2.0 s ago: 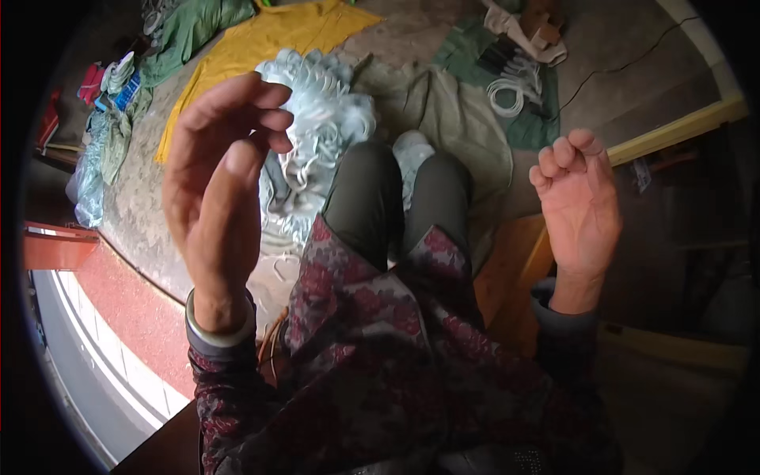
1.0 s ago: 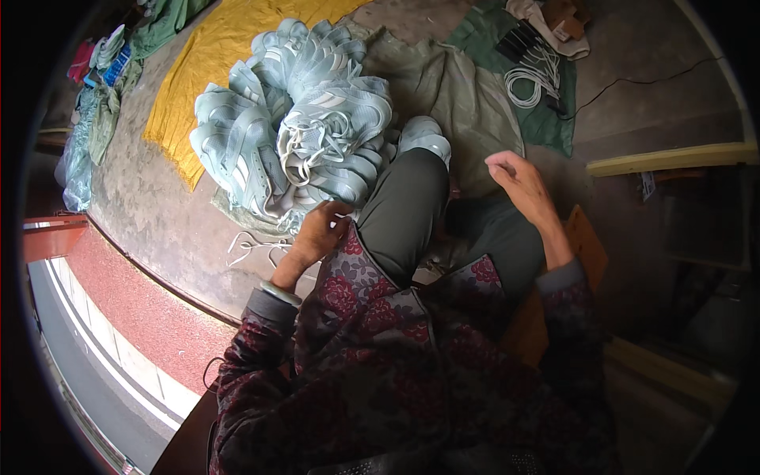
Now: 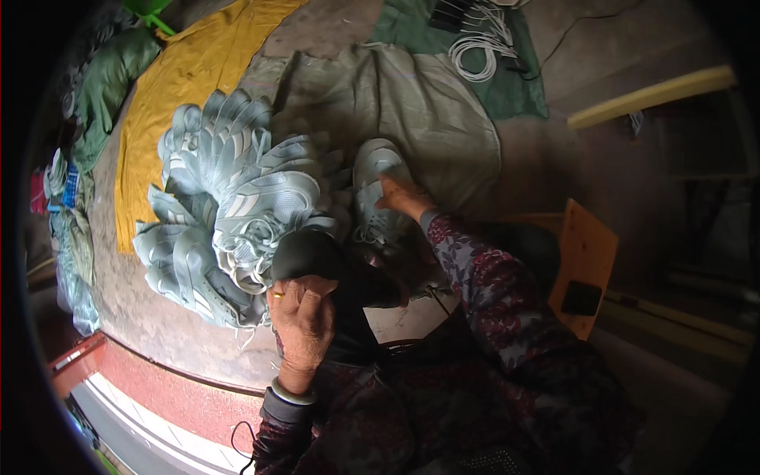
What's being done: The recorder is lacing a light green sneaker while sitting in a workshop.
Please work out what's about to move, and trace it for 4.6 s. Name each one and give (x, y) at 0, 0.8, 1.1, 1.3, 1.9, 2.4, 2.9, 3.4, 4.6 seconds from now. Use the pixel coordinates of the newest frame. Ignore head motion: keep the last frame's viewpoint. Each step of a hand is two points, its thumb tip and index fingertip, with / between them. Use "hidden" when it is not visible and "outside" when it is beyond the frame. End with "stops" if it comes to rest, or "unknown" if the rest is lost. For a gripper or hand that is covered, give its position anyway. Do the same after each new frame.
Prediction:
stack of light green sneaker uppers: (380, 190) (448, 167) (514, 258) (532, 408) (475, 345) (455, 294) (432, 297) (412, 265) (394, 276)
light green shoelace: (378, 221) (422, 187) (480, 284) (502, 434) (472, 320) (435, 261) (412, 266) (404, 231) (377, 244)
left hand: (322, 297)/(331, 285) (349, 259)/(333, 233) (361, 275)/(361, 223) (375, 395)/(399, 290) (365, 235)/(399, 230) (386, 212)/(402, 206) (398, 160)/(419, 180) (374, 131)/(376, 143) (191, 274)/(206, 269)
right hand: (378, 204)/(381, 174) (486, 103)/(479, 94) (650, 180)/(621, 151) (701, 347)/(682, 307) (584, 361)/(564, 338) (497, 340)/(524, 256) (448, 349)/(504, 264) (440, 335)/(488, 273) (431, 303)/(460, 255)

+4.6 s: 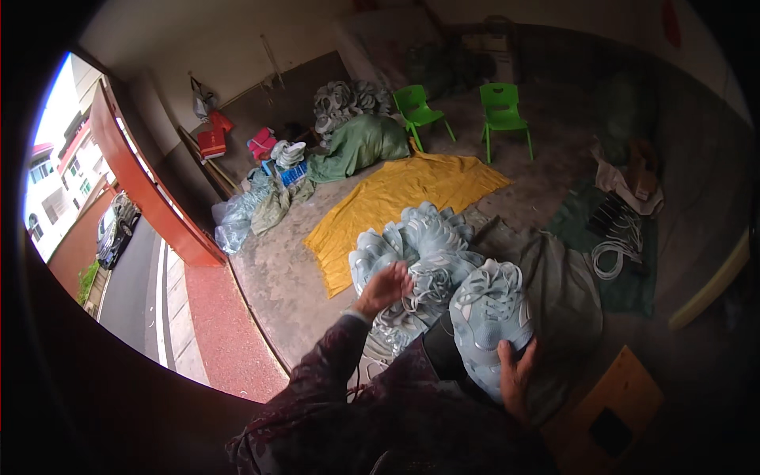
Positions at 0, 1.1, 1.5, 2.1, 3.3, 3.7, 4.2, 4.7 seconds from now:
stack of light green sneaker uppers: (492, 321) (494, 319) (502, 322) (511, 331) (502, 331) (503, 322) (503, 318) (496, 320)
light green shoelace: (493, 297) (496, 290) (508, 292) (520, 304) (505, 310) (508, 309) (522, 305) (494, 295)
left hand: (392, 262)/(402, 265) (484, 252)/(500, 257) (501, 252)/(515, 262) (498, 266)/(506, 271) (487, 270)/(500, 277) (488, 271)/(503, 276) (492, 285)/(503, 274) (497, 304)/(508, 272)
right hand: (503, 346)/(532, 330) (512, 343)/(530, 329) (500, 366)/(531, 342) (516, 373)/(537, 353) (527, 373)/(540, 349) (533, 314)/(543, 295) (560, 295)/(558, 290) (491, 302)/(503, 294)

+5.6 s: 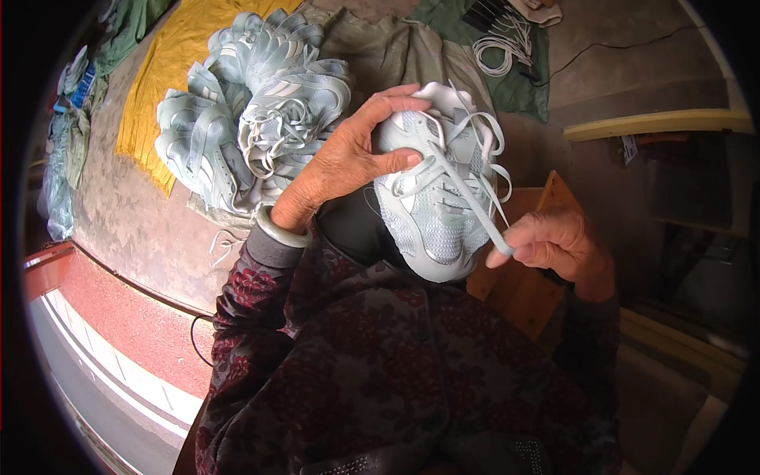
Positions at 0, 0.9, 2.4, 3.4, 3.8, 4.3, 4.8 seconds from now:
stack of light green sneaker uppers: (436, 184) (434, 185) (456, 185) (444, 183) (440, 180) stops
light green shoelace: (463, 192) (464, 162) (475, 128) (488, 171) (504, 181) (500, 155) (450, 166)
left hand: (420, 162)/(430, 107) (419, 127)/(432, 111) (434, 183)/(444, 150) (409, 157)/(418, 137) (406, 148)/(415, 131) (411, 148)/(422, 128) (408, 182)/(414, 169)
right hand: (517, 254)/(499, 252) (511, 121)/(478, 138) (546, 7)/(522, 4) (554, 190)/(518, 192) (637, 198)/(609, 144) (640, 148)/(637, 139) (450, 237)/(469, 207)

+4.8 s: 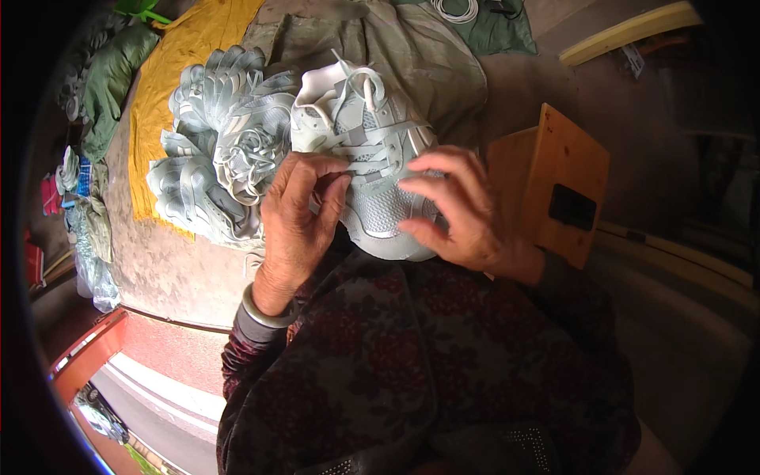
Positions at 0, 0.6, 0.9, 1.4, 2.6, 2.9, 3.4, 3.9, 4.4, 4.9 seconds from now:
stack of light green sneaker uppers: (370, 164) (378, 154) (372, 154) (378, 151) (361, 152) (364, 155) (366, 154) (367, 159) (374, 162) (376, 158)
light green shoelace: (380, 148) (363, 146) (357, 146) (375, 146) (330, 204) (299, 234) (260, 189) (328, 160) (359, 151) (373, 150)
left hand: (342, 180)/(339, 168) (334, 170)/(329, 152) (337, 165)/(338, 144) (348, 156)/(351, 142) (296, 360)/(294, 355) (214, 357)/(229, 369) (118, 284)/(128, 294) (342, 205)/(340, 186) (365, 178)/(354, 151) (371, 175)/(365, 150)
right hand: (403, 223)/(410, 187) (396, 235)/(373, 230) (401, 236)/(386, 222) (406, 243)/(394, 223) (395, 227)/(385, 214) (395, 226)/(386, 215) (397, 228)/(386, 211) (403, 202)/(397, 196) (391, 148)/(375, 136) (396, 145)/(405, 141)

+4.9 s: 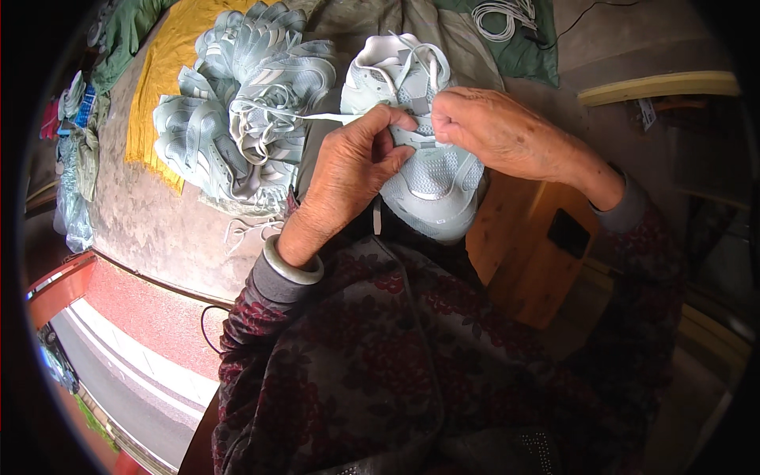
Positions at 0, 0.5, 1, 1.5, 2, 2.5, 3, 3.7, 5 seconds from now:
stack of light green sneaker uppers: (418, 140) (430, 137) (405, 137) (419, 142) (433, 139) (429, 135) (433, 139) (422, 139) (427, 135)
light green shoelace: (420, 131) (441, 143) (494, 129) (517, 130) (522, 143) (522, 140) (525, 98) (423, 114) (545, 116)
left hand: (406, 156)/(408, 130) (422, 156)/(427, 133) (393, 147)/(392, 125) (395, 153)/(396, 134) (420, 145)/(423, 125) (411, 138)/(417, 123) (424, 115)/(420, 113) (418, 111)/(414, 112) (400, 133)/(405, 115)
right hand: (444, 132)/(453, 131) (481, 149)/(487, 143) (624, 160)/(639, 174) (689, 136)/(689, 159) (641, 173)/(647, 184) (655, 172)/(657, 189) (614, 68)/(613, 59) (445, 122)/(446, 117) (728, 165)/(727, 170)

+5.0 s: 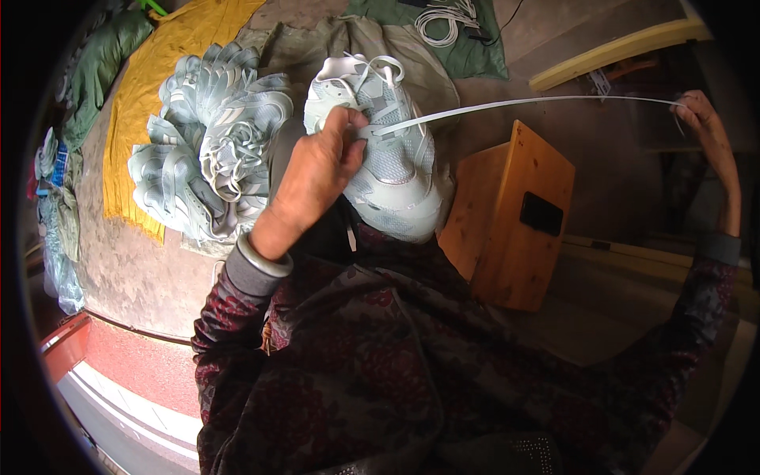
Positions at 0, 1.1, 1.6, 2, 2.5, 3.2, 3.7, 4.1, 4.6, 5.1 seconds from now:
stack of light green sneaker uppers: (382, 145) (379, 143) (362, 145) (362, 155) (366, 150) (381, 158) (394, 153) (388, 152) stops
light green shoelace: (493, 106) (440, 157) (367, 142) (366, 162) (367, 152) (456, 135) (474, 133) (418, 142) (406, 138) (399, 140)
left hand: (358, 148)/(360, 130) (361, 197)/(374, 179) (340, 197)/(353, 182) (374, 235)/(378, 219) (364, 233)/(374, 196) (349, 146)/(358, 136) (376, 137)/(390, 129) (377, 146)/(380, 134) (383, 147)/(384, 140) (386, 139)/(386, 135)
right hand: (680, 105)/(682, 111) (491, 133)/(480, 127) (394, 202)/(413, 185) (407, 209)/(420, 190) (410, 196)/(417, 179) (602, 80)/(599, 69) (637, 98)/(628, 86) (444, 109)/(430, 108) (418, 130)/(417, 136) (413, 138)/(414, 139)

